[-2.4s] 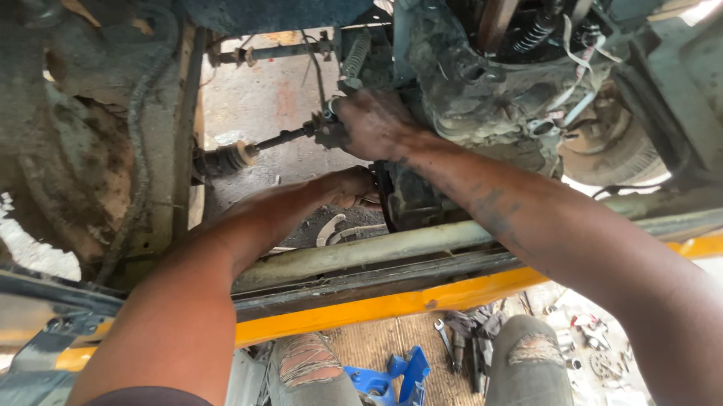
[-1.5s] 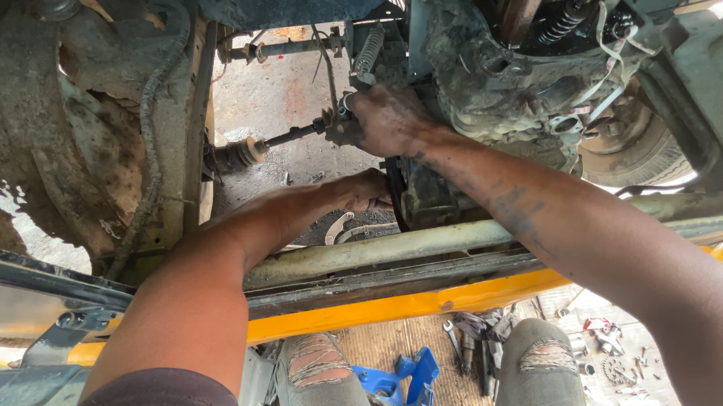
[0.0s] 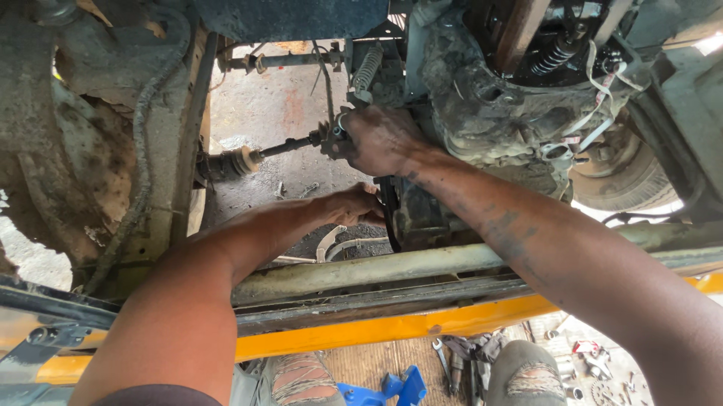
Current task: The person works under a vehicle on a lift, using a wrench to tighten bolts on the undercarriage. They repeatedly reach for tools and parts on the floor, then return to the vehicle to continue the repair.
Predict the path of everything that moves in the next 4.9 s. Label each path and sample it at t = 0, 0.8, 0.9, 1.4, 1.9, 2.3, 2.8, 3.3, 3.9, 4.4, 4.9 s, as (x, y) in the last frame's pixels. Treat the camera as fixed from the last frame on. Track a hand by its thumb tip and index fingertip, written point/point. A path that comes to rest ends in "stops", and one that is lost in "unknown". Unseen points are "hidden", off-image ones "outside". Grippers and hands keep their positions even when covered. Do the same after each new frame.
left hand: (386, 213)/(387, 200) (341, 103)/(344, 132) (346, 111)/(347, 141) (327, 199)/(339, 198) (376, 233)/(397, 218) (376, 220)/(392, 216) (373, 224)/(385, 215) (368, 226)/(367, 220) (373, 223)/(370, 205) (362, 214)/(377, 200) (366, 225)/(383, 198)
right hand: (332, 149)/(356, 144) (342, 162)/(353, 145) (344, 171)/(354, 149) (340, 173)/(344, 136) (338, 173)/(336, 136) (349, 175)/(338, 133) (347, 175)/(349, 149) (340, 173)/(339, 143) (340, 174)/(346, 140) (338, 177)/(338, 147) (340, 177)/(343, 149)

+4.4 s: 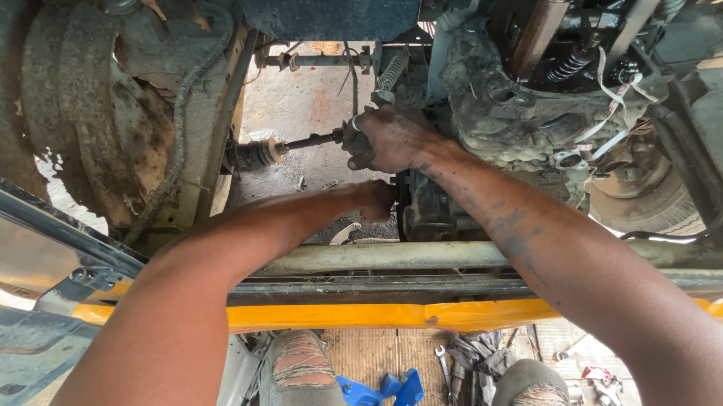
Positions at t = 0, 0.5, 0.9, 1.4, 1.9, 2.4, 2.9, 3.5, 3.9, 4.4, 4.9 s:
left hand: (375, 211)/(390, 199) (377, 222)/(397, 198) (384, 225)/(388, 200) (385, 220)/(387, 204) (383, 222)/(382, 212) (383, 221)/(384, 211) (383, 224)/(386, 214) (382, 227)/(386, 217) (384, 222)/(391, 210) stops
right hand: (351, 169)/(354, 141) (353, 169)/(359, 144) (355, 170)/(357, 144) (354, 168)/(359, 145) (357, 168)/(361, 144) (357, 168)/(361, 144) (359, 168)/(362, 144) (366, 166)/(362, 145) (356, 170)/(361, 144) stops

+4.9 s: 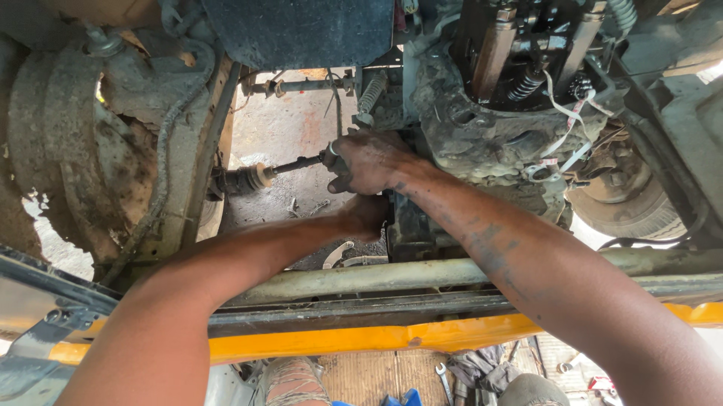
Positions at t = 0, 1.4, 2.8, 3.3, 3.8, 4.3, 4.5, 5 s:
left hand: (371, 237)/(381, 222) (370, 229)/(384, 225) (372, 228)/(383, 218) (374, 230)/(377, 221) (373, 240)/(371, 238) (370, 235)/(375, 231) (374, 239)/(369, 244) (371, 237)/(373, 229)

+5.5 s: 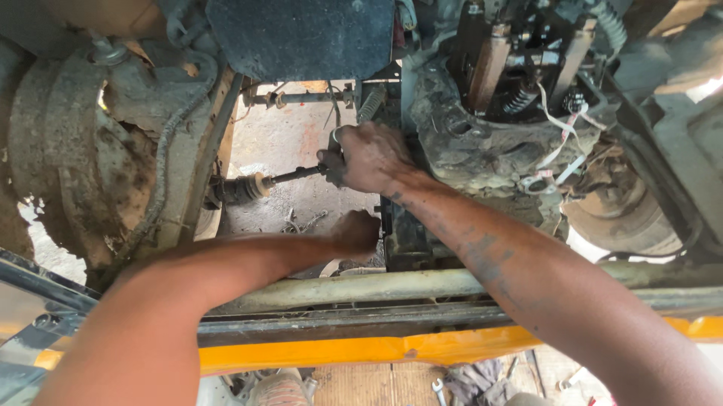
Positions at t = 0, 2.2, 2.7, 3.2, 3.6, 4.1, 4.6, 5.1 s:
metal tube with cast end: hidden outside outside outside outside outside (482, 405) (482, 405)
right hand: (322, 156)/(349, 153) (492, 376)/(481, 370) outside outside outside outside outside outside

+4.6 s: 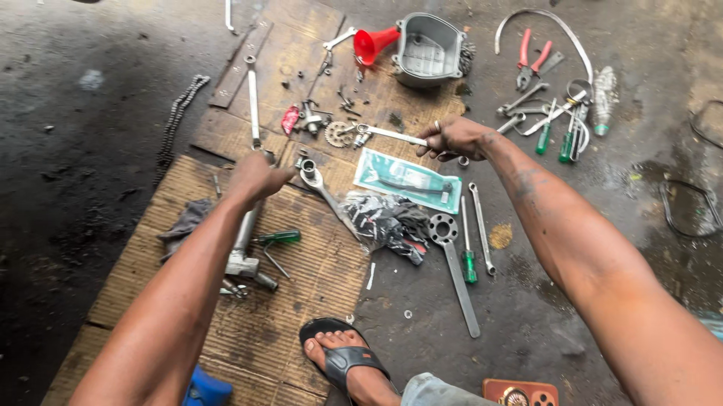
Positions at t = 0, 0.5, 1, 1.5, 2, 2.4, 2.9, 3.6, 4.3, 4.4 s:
silver ring wrench: (401, 136) (299, 141) hidden outside outside outside outside outside outside outside
left hand: (291, 174)/(266, 173) (244, 185)/(246, 196) unknown
right hand: (427, 141)/(415, 141) (336, 152)/(314, 150) unknown

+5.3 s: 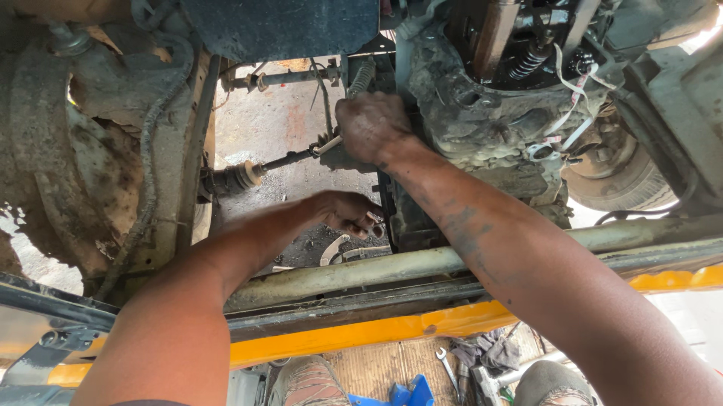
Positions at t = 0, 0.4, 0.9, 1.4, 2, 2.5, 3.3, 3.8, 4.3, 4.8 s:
silver ring wrench: (330, 144) (330, 148) (324, 147) (351, 177) (349, 189) (348, 193) (340, 222) (360, 192) (358, 207) (355, 235)
left hand: (371, 228)/(389, 218) (375, 224)/(384, 219) (370, 229)/(377, 232) (363, 227)/(372, 225) (358, 227)/(376, 223) (361, 233)/(378, 226) (362, 221)/(371, 216) (358, 227)/(363, 214) (362, 229)/(369, 225) (365, 229)/(377, 224)
right hand: (355, 127)/(356, 129) (348, 130)/(354, 125) (338, 119)/(346, 115) (345, 126)/(350, 130) (321, 151)/(341, 163) (321, 152)/(338, 149) (370, 223)/(355, 230) (335, 157)/(345, 156) (334, 169)/(338, 164) (375, 228)/(358, 231)

